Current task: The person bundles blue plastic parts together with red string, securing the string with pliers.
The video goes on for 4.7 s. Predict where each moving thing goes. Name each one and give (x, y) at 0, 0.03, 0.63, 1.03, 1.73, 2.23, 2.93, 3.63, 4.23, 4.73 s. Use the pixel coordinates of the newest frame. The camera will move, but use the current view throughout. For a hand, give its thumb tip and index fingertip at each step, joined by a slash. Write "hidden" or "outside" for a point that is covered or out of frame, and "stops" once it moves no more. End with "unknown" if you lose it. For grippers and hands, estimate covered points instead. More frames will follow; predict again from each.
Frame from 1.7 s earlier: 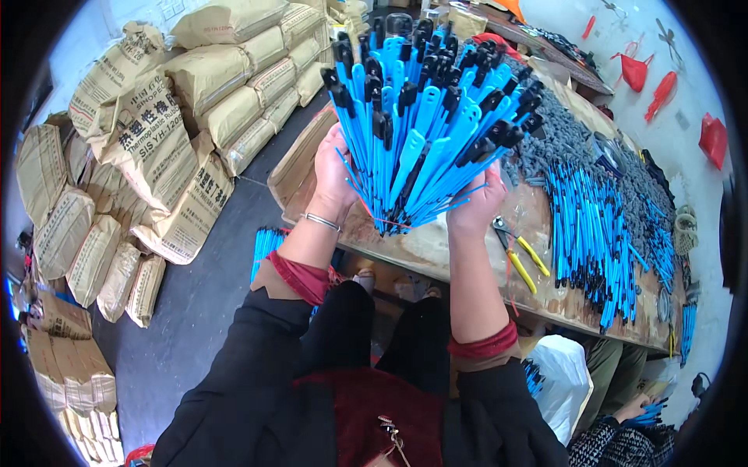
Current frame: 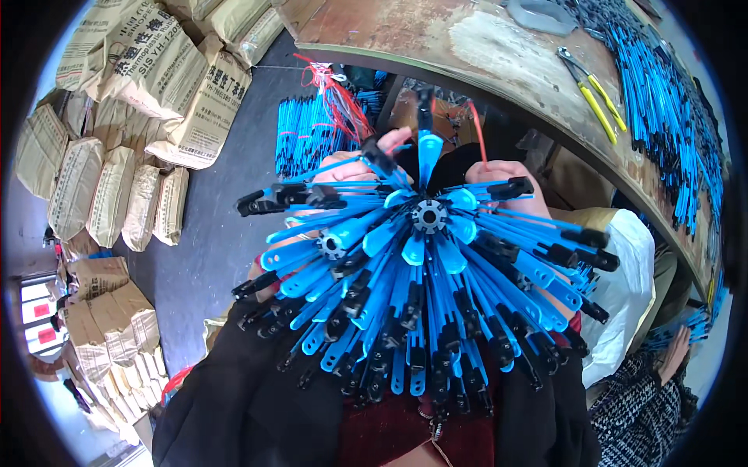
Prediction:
bundle of blue plastic ribs: (415, 263) (417, 261) (414, 245) (401, 273) (412, 276) (412, 275) (420, 273) (418, 270) (432, 211) (410, 233)
red string: (476, 131) (475, 136) (461, 120) (440, 158) (463, 137) (465, 144) (476, 135) (284, 207) (501, 75) (420, 258)
left hand: (360, 161)/(386, 141) (361, 157)/(390, 144) (363, 80)/(409, 92) (464, 118)/(473, 159) (466, 108)/(475, 147) (449, 140)/(474, 123) (437, 118)/(438, 127) (304, 204)/(318, 226) (453, 95)/(431, 103) (407, 136)/(412, 154)
right hand: (478, 181)/(474, 189) (477, 182)/(473, 191) (437, 188)/(439, 189) (441, 181)/(438, 177) (461, 113)/(460, 125) (500, 136)/(486, 124) (562, 160)/(538, 171) (539, 303)/(525, 310) (430, 295)/(425, 296) (431, 247)/(440, 242)

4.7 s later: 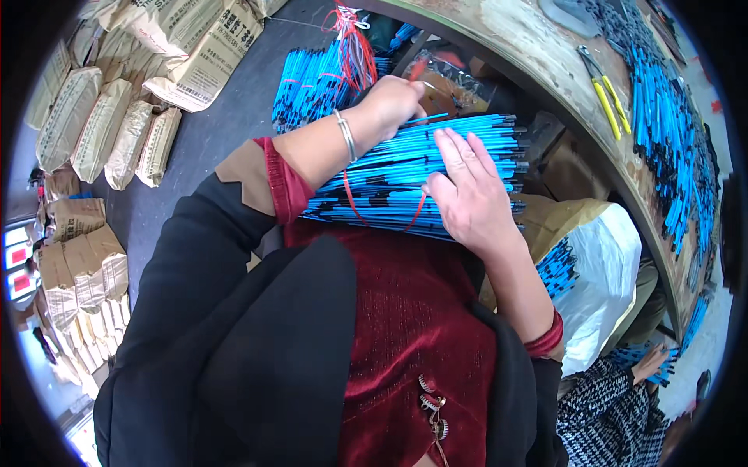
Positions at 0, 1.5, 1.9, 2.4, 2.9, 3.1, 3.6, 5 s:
bundle of blue plastic ribs: (411, 177) (435, 170) (435, 147) (469, 177) (484, 150) (483, 165) (467, 165) (469, 168)
red string: (415, 210) (441, 187) (414, 98) (422, 175) (444, 154) (447, 160) hidden (438, 165)
left hand: (424, 87)/(425, 106) (437, 78)/(432, 94) (444, 93)/(445, 120) (428, 87)/(427, 99) (455, 126)/(446, 146) (436, 136)/(426, 149) (415, 162)/(425, 156) (437, 145)/(435, 138)
right hand: (435, 189)/(445, 185) (456, 122)/(453, 131) (451, 93)/(452, 102) (492, 83)/(490, 90) (466, 73)/(460, 88) (490, 124)/(482, 137) (415, 103)/(422, 109) (445, 158)/(444, 146)

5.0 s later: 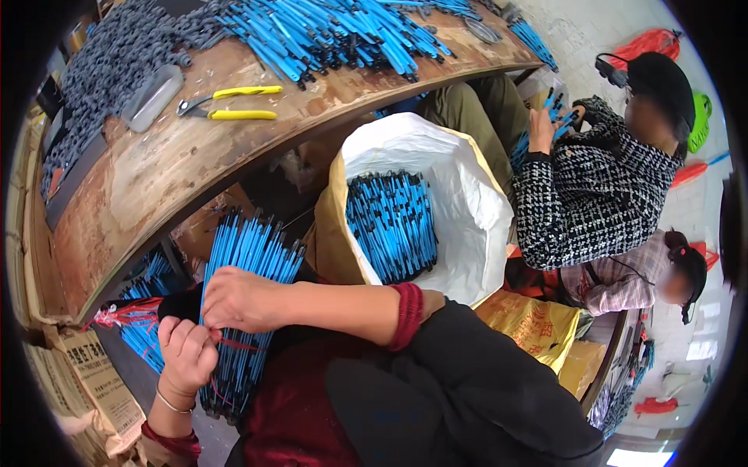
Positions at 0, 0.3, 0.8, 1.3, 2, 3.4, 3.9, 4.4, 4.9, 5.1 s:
bundle of blue plastic ribs: (243, 313) (238, 311) (256, 303) (241, 300) (236, 293) (240, 288) (238, 280) (219, 303) (212, 308) (213, 312)
red string: (231, 343) (225, 345) (226, 349) (214, 338) (235, 332) (211, 333) (228, 345) (221, 343) (216, 342) (206, 343)
left hand: (215, 337)/(207, 344) (210, 342)/(200, 342) (217, 362)/(211, 373) (144, 317)/(160, 349) (216, 337)/(213, 329) (210, 336)/(215, 335) (210, 344)/(209, 338) (204, 329)/(196, 309) (199, 323)/(189, 311) (192, 318)/(185, 314)
right hand: (228, 332)/(218, 326) (255, 349)/(247, 345) (230, 333)/(243, 346) (237, 344)/(253, 339) (222, 333)/(232, 328) (233, 336)/(235, 330) (216, 332)/(216, 326) (218, 331)/(216, 328) (207, 316)/(199, 307) (203, 316)/(198, 310)

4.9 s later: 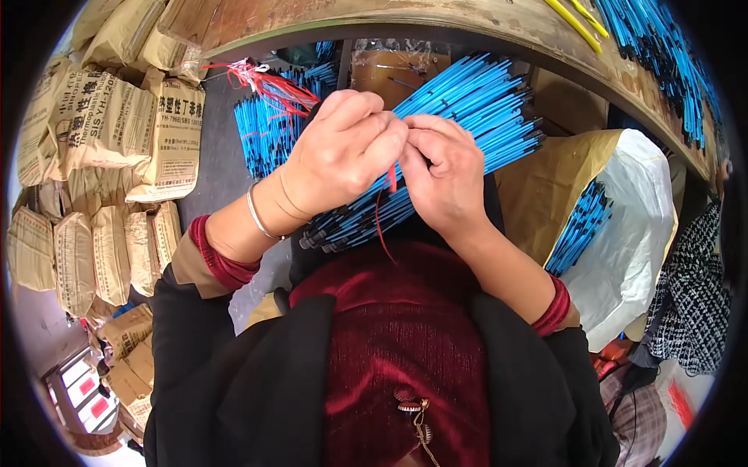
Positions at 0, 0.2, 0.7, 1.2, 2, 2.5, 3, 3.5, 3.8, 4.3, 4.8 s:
bundle of blue plastic ribs: (421, 146) (419, 150) (422, 150) (421, 155) (427, 155) hidden hidden hidden (168, 204) (219, 232) (179, 222)
red string: (390, 181) (376, 173) (401, 164) (403, 166) (406, 167) outside outside outside (191, 213) (235, 249) (180, 248)
left hand: (390, 147)/(399, 125) (386, 135)/(386, 126) (388, 143)/(380, 139) (393, 146)/(386, 146) (426, 147)/(422, 110) unknown
right hand: (401, 147)/(400, 132) (398, 144)/(396, 134) (405, 143)/(400, 127) (416, 147)/(418, 140) (428, 229)/(427, 206) outside outside outside (209, 186)/(196, 154) (240, 128)/(232, 111) outside

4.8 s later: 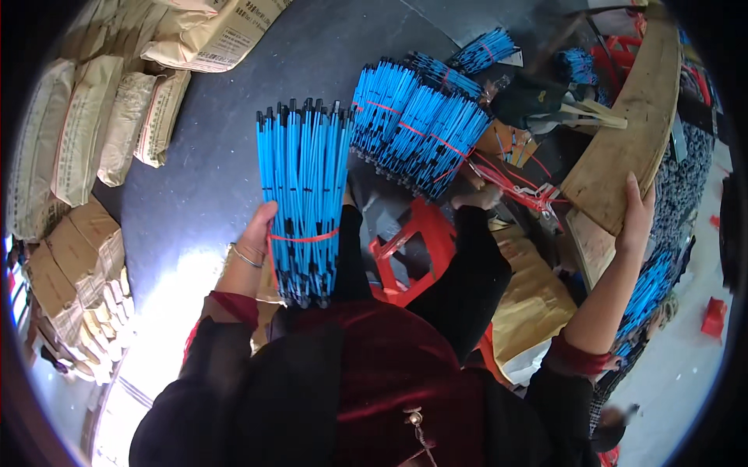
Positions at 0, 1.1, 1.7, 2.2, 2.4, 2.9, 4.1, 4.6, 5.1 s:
bundle of blue plastic ribs: (304, 198) (271, 0) outside outside outside (470, 17) (484, 43) stops
red string: (302, 238) (225, 33) outside outside outside (457, 11) (476, 38) stops
bundle of blue plastic ribs: (483, 53) (483, 53) (483, 53) (483, 53) (482, 55) (457, 39) (493, 54) stops
bundle of blue plastic ribs: (451, 142) (451, 142) (451, 142) (451, 142) (451, 142) (451, 142) (451, 142) (447, 138) (418, 12)
left hand: (272, 200)/(297, 195) (227, 49)/(235, 31) outside outside outside (453, 19)/(455, 13) outside/(415, 3) outside (453, 14)/(431, 22)
right hand: (637, 175)/(642, 169) (621, 211)/(634, 208) (526, 88)/(561, 96) (457, 43)/(485, 63) (463, 55)/(489, 73) (430, 31)/(436, 56) (440, 124)/(476, 142) (439, 111)/(473, 120) outside

